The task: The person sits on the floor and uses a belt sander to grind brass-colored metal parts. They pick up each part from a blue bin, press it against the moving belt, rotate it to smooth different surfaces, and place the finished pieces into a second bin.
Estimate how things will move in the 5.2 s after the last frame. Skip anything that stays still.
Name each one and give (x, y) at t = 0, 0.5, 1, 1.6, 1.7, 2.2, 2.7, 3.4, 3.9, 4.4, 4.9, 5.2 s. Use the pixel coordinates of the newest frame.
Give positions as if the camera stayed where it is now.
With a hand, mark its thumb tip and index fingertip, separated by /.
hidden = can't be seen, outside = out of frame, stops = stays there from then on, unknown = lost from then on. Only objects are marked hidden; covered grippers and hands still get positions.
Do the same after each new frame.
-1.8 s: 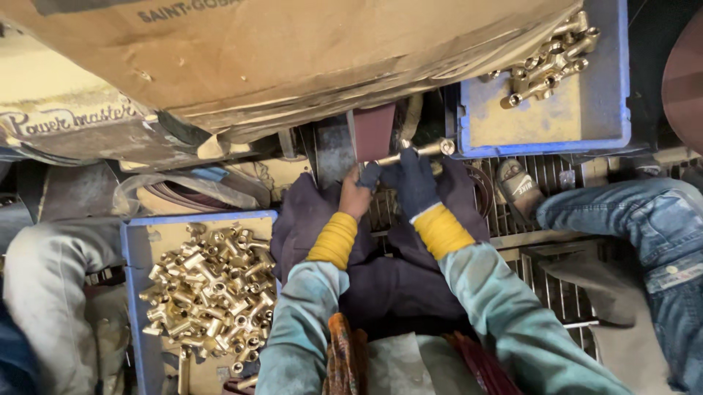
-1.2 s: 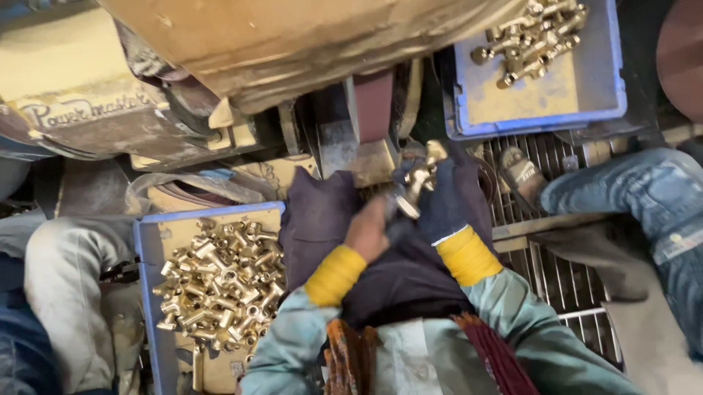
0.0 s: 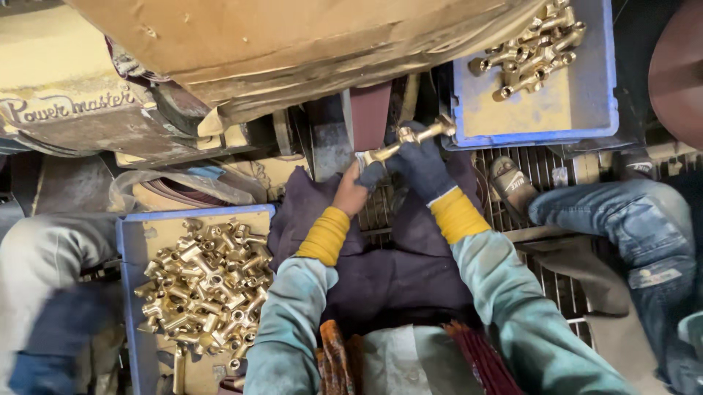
brass faucet body: (406, 139) (402, 126) (409, 143) (430, 210) (430, 221) (430, 208) (402, 134) (404, 141) (405, 155) (434, 233) (250, 229) hidden
small silvery pad: (362, 160) (365, 160) (364, 154) (373, 200) (372, 211) (376, 204) (365, 162) (363, 161) (362, 166) (376, 219) hidden hidden
left hand: (375, 172)/(376, 156) (380, 157)/(383, 164) (376, 157)/(379, 159) (381, 227)/(374, 195) (383, 240)/(379, 210) (387, 231)/(379, 198) (377, 170)/(380, 164) (372, 169)/(376, 164) (374, 168)/(375, 167) (389, 257)/(382, 213) (231, 242)/(252, 244) (220, 261)/(237, 259)
right hand: (404, 144)/(403, 124) (397, 125)/(395, 122) (400, 148)/(397, 145) (413, 221)/(424, 185) (417, 230)/(424, 197) (455, 194)/(428, 190) (402, 136)/(399, 131) (404, 140)/(398, 142) (393, 162)/(389, 159) (421, 258)/(422, 216) (484, 99)/(500, 68) (487, 50)/(501, 25)

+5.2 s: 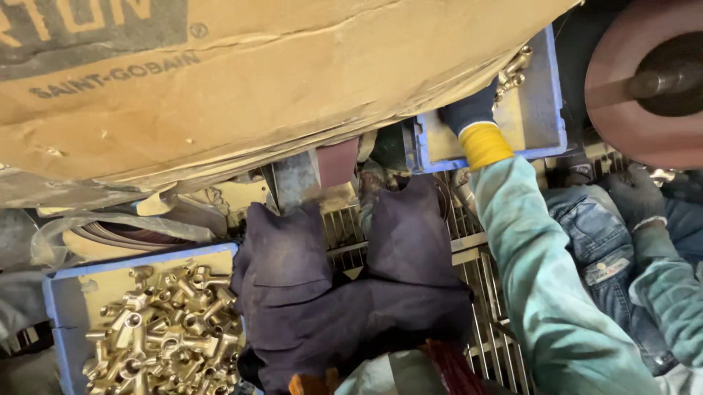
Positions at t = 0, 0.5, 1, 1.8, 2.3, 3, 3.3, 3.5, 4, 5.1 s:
brass faucet body: hidden (509, 87) (468, 253) (346, 281) (339, 238) (326, 236) (334, 222) (335, 211) (332, 238) (335, 251)
small silvery pad: hidden hidden (307, 297) (318, 257) (313, 203) (299, 202) (306, 195) (309, 194) (305, 205) (304, 217)
left hand: (171, 336)/(192, 330) (183, 336)/(198, 325) (298, 303)/(316, 289) (338, 282)/(334, 257) (324, 215)/(327, 212) (308, 221)/(313, 203) (312, 212)/(312, 192) (317, 205)/(316, 192) (316, 219)/(317, 206) (319, 229)/(319, 221)
right hand: (431, 86)/(442, 62) (515, 88)/(528, 73) (450, 242)/(447, 237) (340, 303)/(341, 267) (326, 260)/(324, 225) (313, 255)/(312, 224) (319, 239)/(318, 217) (319, 220)/(312, 207) (320, 256)/(316, 225) (323, 274)/(319, 243)

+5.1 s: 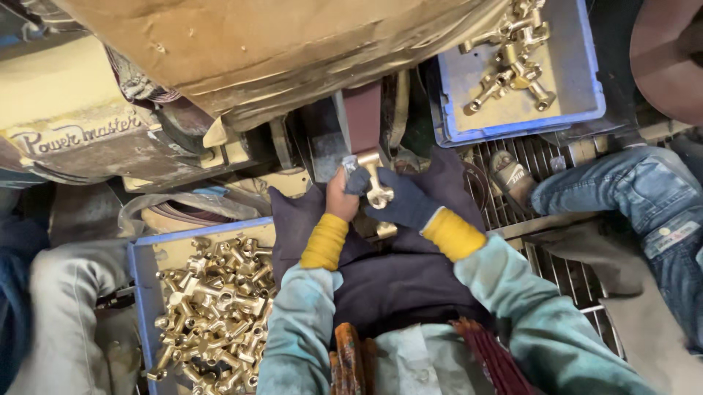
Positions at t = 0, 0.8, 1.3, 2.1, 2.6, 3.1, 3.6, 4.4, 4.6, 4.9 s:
brass faucet body: (379, 194) (389, 206) (384, 186) (383, 189) (378, 178) (391, 197) (385, 225) (379, 187) stops
small silvery pad: (349, 165) (363, 174) (358, 160) (357, 160) (351, 161) (351, 171) (357, 230) (355, 157) stops
left hand: (363, 175)/(363, 169) (367, 203)/(367, 173) (366, 174)/(370, 163) (369, 173)/(367, 159) (358, 173)/(356, 162) (357, 183)/(358, 169) (377, 245)/(355, 224) (365, 167)/(366, 165) (366, 174)/(371, 166) (361, 173)/(366, 161)
right hand: (368, 211)/(365, 182) (379, 226)/(382, 196) (370, 194)/(366, 171) (371, 202)/(378, 176) (364, 170)/(366, 173) (378, 207)/(384, 174) (398, 251)/(411, 210) (368, 204)/(365, 170) (372, 203)/(365, 165) (367, 204)/(365, 172)

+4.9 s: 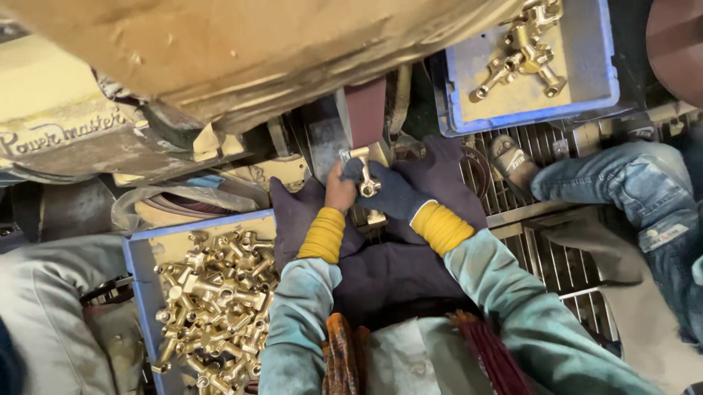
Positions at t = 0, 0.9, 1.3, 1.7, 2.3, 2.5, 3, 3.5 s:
brass faucet body: (369, 187) (369, 174) (371, 180) (373, 188) (371, 183) (368, 194) (403, 271) (370, 202)
small silvery pad: (345, 156) (343, 155) (346, 156) (348, 163) (347, 155) (342, 164) (368, 228) (348, 173)
left hand: (354, 171)/(358, 158) (350, 169)/(350, 153) (354, 169)/(354, 160) (359, 171)/(358, 163) (354, 169)/(355, 157) (355, 174)/(354, 169) (385, 243)/(382, 221) (355, 190)/(354, 172)
right hand: (359, 203)/(357, 170) (359, 180)/(355, 166) (361, 191)/(353, 164) (361, 206)/(360, 178) (364, 196)/(355, 164) (358, 210)/(353, 176) (397, 288)/(375, 243) (361, 218)/(368, 192)

